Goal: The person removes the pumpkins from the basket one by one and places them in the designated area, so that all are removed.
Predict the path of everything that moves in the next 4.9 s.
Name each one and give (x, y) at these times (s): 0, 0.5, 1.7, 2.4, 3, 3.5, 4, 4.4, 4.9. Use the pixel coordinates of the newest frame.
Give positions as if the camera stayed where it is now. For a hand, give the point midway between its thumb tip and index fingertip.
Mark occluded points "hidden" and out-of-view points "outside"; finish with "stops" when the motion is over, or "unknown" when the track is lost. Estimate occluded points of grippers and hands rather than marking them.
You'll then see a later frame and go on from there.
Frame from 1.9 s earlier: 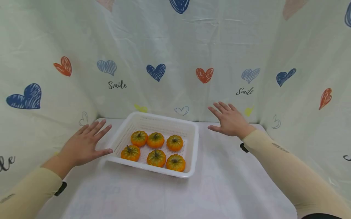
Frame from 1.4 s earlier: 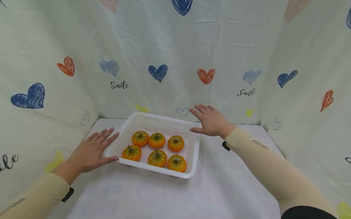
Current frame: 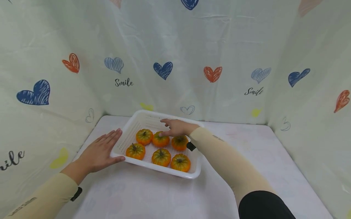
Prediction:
small orange pumpkin: (161, 140) (161, 139) (160, 132) (186, 109) (221, 122) (217, 132) stops
right hand: (157, 129) (158, 138) (156, 132) (182, 107) (218, 120) (213, 130) stops

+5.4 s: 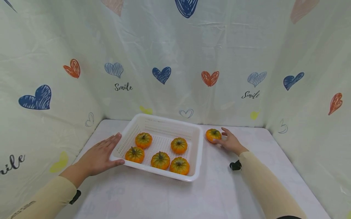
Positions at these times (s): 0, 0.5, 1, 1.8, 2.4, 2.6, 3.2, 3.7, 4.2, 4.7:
right hand: (217, 135) (223, 117) (194, 100) (150, 116) (142, 129) (144, 132) (141, 138) stops

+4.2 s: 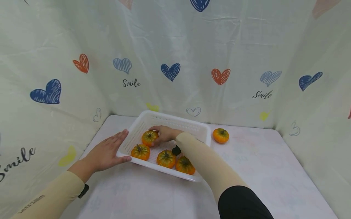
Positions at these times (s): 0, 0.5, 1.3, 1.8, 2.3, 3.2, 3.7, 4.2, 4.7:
small orange pumpkin: (150, 138) (152, 138) (158, 129) (174, 115) (212, 110) (241, 132) (240, 135) (238, 137) (236, 136)
right hand: (147, 138) (147, 137) (154, 128) (171, 113) (210, 109) (241, 130) (239, 134) (237, 135) (235, 135)

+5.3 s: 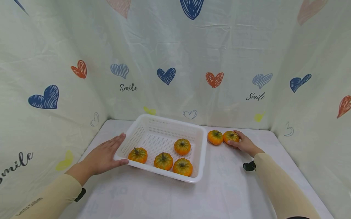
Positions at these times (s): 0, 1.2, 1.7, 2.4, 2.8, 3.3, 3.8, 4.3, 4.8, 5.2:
right hand: (231, 137) (231, 137) (232, 138) (245, 121) (223, 105) (173, 108) (145, 127) (140, 139) (137, 147) (136, 152)

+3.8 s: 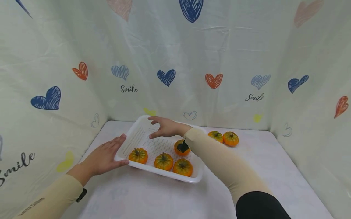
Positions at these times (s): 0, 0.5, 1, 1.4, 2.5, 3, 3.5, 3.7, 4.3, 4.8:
small orange pumpkin: (138, 156) (138, 156) (138, 156) (138, 156) (140, 156) (141, 156) (142, 151) (144, 145) (157, 132) (175, 122)
right hand: (146, 128) (140, 139) (138, 148) (137, 153) (137, 157) (137, 157) (139, 151) (141, 146) (152, 132) (172, 121)

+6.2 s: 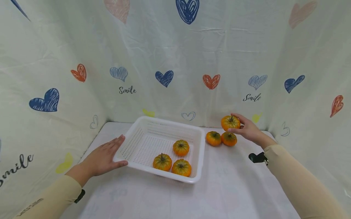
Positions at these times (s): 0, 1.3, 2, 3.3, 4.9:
small orange pumpkin: (230, 123) (246, 135) (246, 139) stops
right hand: (229, 122) (246, 133) (248, 137) stops

